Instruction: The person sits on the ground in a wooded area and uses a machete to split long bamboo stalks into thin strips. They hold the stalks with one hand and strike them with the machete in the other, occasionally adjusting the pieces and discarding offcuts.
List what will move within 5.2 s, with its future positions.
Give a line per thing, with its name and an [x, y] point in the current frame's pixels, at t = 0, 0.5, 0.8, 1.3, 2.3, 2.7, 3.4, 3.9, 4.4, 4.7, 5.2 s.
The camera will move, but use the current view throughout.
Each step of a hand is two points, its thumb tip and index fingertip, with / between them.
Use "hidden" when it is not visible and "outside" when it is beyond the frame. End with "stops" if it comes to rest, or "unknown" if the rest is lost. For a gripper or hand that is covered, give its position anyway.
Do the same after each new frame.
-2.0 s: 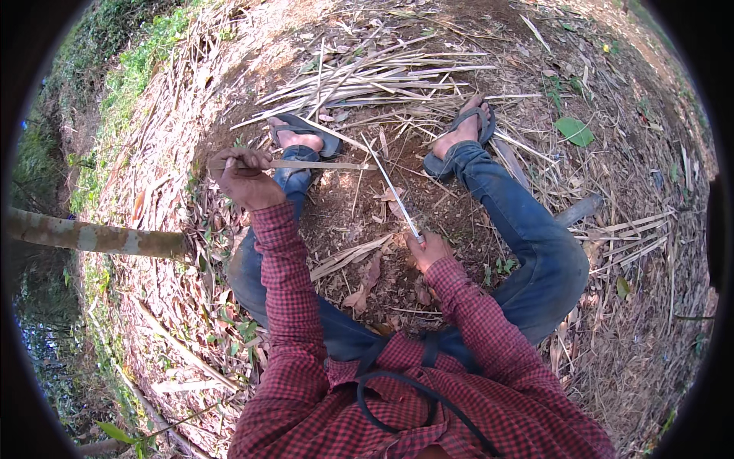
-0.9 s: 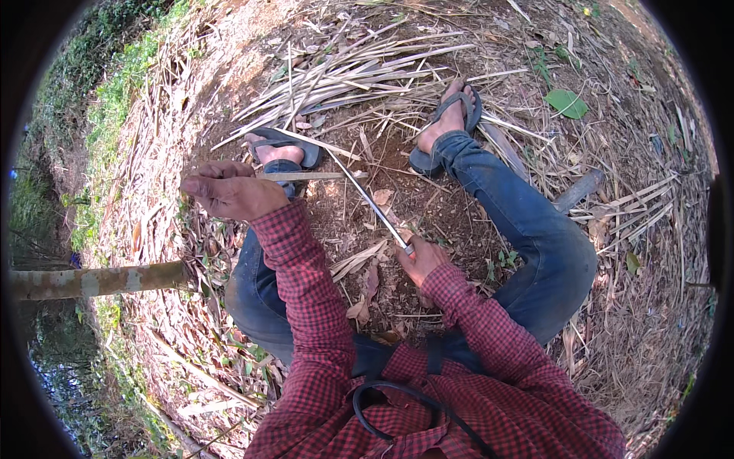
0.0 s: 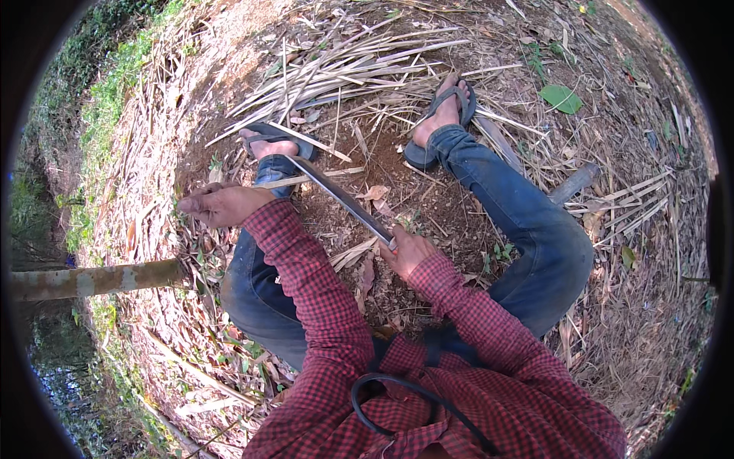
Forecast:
machete with orange handle: [347, 204] [384, 201] [362, 203] [367, 198] [377, 197] [344, 211] [387, 212] [364, 208] [369, 211] [376, 212] [394, 221]
long thin bamboo strip: [281, 182] [277, 180] [277, 186] [277, 177] [284, 171] [250, 188] [254, 199] [256, 203] [263, 202] [264, 201] [266, 184]
left hand: [178, 204]/[205, 186] [174, 204]/[194, 185] [182, 211]/[211, 187] [177, 194]/[204, 174] [189, 187]/[218, 172] [171, 203]/[194, 180] [130, 222]/[158, 205] [161, 222]/[189, 204] [167, 228]/[202, 216] [166, 227]/[201, 219] [166, 195]/[192, 170]
right hand: [388, 246]/[403, 239] [397, 243]/[413, 237] [393, 251]/[407, 243] [395, 247]/[409, 238] [402, 244]/[413, 240] [390, 251]/[401, 243] [408, 245]/[419, 243] [397, 254]/[409, 251] [397, 257]/[407, 248] [403, 258]/[413, 249] [415, 258]/[429, 254]

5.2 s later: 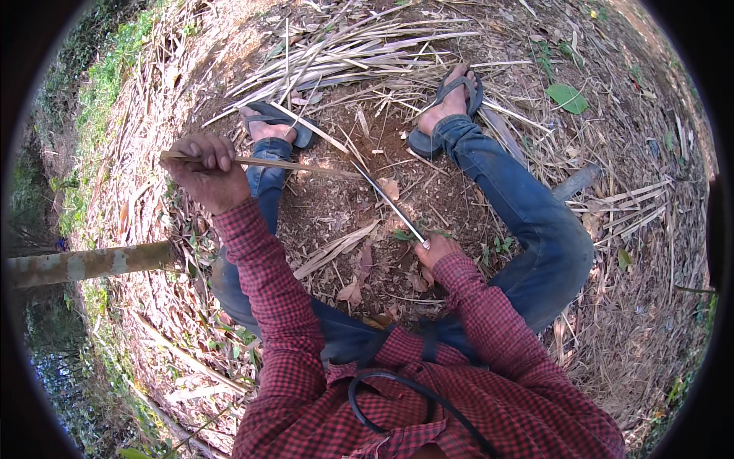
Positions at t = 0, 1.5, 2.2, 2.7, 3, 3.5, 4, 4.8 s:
machete with orange handle: [393, 208] [364, 191] [415, 100] [528, 6] [408, 146] [462, 53] [406, 135] [422, 115]
long thin bamboo strip: [266, 163] [371, 89] [395, 118] [388, 133] [398, 82] [422, 145] [406, 111] [415, 138]
left hand: [160, 172]/[189, 147] [370, 206]/[375, 205] [391, 227]/[394, 197] [363, 276]/[371, 244] [385, 204]/[391, 180] [390, 275]/[393, 240] [368, 245]/[378, 222] [370, 271]/[382, 247]
right hand: [413, 246]/[427, 243] [435, 219]/[439, 191] [480, 141]/[486, 115] [554, 63]/[565, 57] [485, 167]/[491, 141] [518, 99]/[526, 84] [485, 152]/[493, 129] [503, 144]/[510, 119]

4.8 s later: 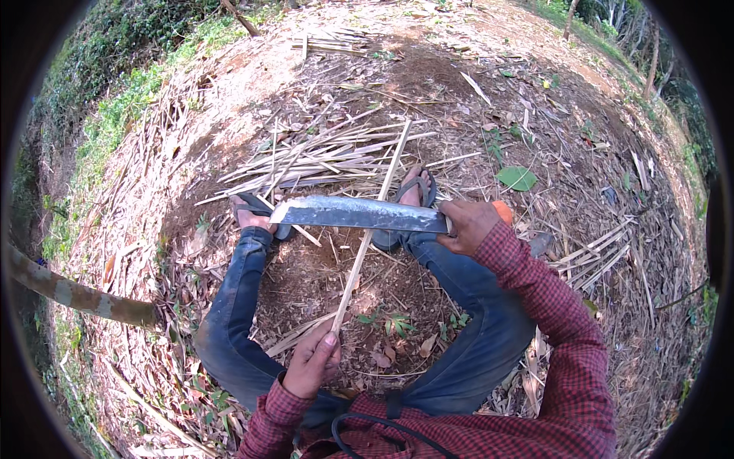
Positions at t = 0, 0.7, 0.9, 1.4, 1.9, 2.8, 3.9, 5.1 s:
machete with orange handle: [376, 216] [458, 114] [423, 145] [345, 270] [450, 135] [381, 201] [547, 252] [567, 237]
long thin bamboo strip: [368, 235] [383, 253] [336, 235] [348, 219] [357, 260] [355, 260] [289, 179] [289, 179]
left hand: [332, 337]/[344, 321] [320, 376]/[337, 361] [308, 341]/[325, 334] [325, 327]/[334, 312] [312, 374]/[326, 364] [331, 363]/[343, 346] [334, 302]/[331, 288] [325, 332]/[324, 323]
right hand: [443, 234]/[448, 212] [488, 165]/[497, 155] [471, 193]/[476, 180] [411, 270]/[408, 246] [477, 183]/[486, 176] [437, 229]/[441, 211] [529, 286]/[537, 291] [551, 262]/[557, 271]

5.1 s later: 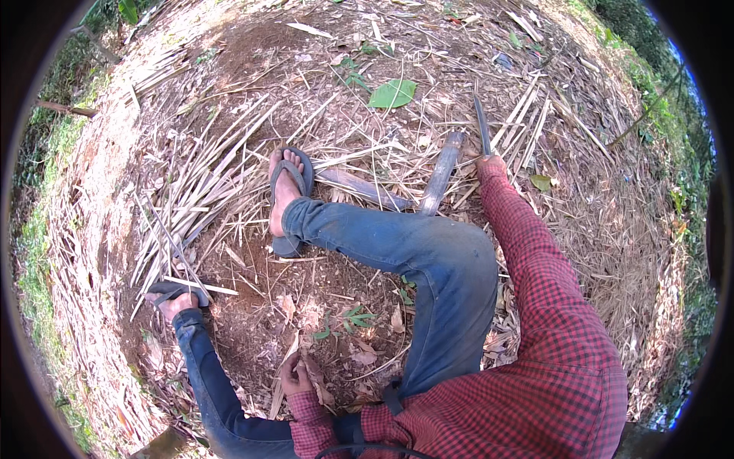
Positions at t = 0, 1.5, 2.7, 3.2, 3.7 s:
machete with orange handle: [482, 124] [389, 143] [303, 133] [260, 235] [188, 308]
thick weathered bamboo piece: [440, 174] [385, 188] [247, 297] [212, 339] [226, 355]
left hand: [300, 364]/[295, 354] [281, 391]/[270, 382] [198, 214]/[208, 205] [190, 316]/[167, 308] [220, 322]/[208, 311]
right hand: [477, 157]/[489, 162] [435, 169]/[438, 153] [392, 217]/[394, 197] [318, 284]/[327, 276] [262, 351]/[275, 332]

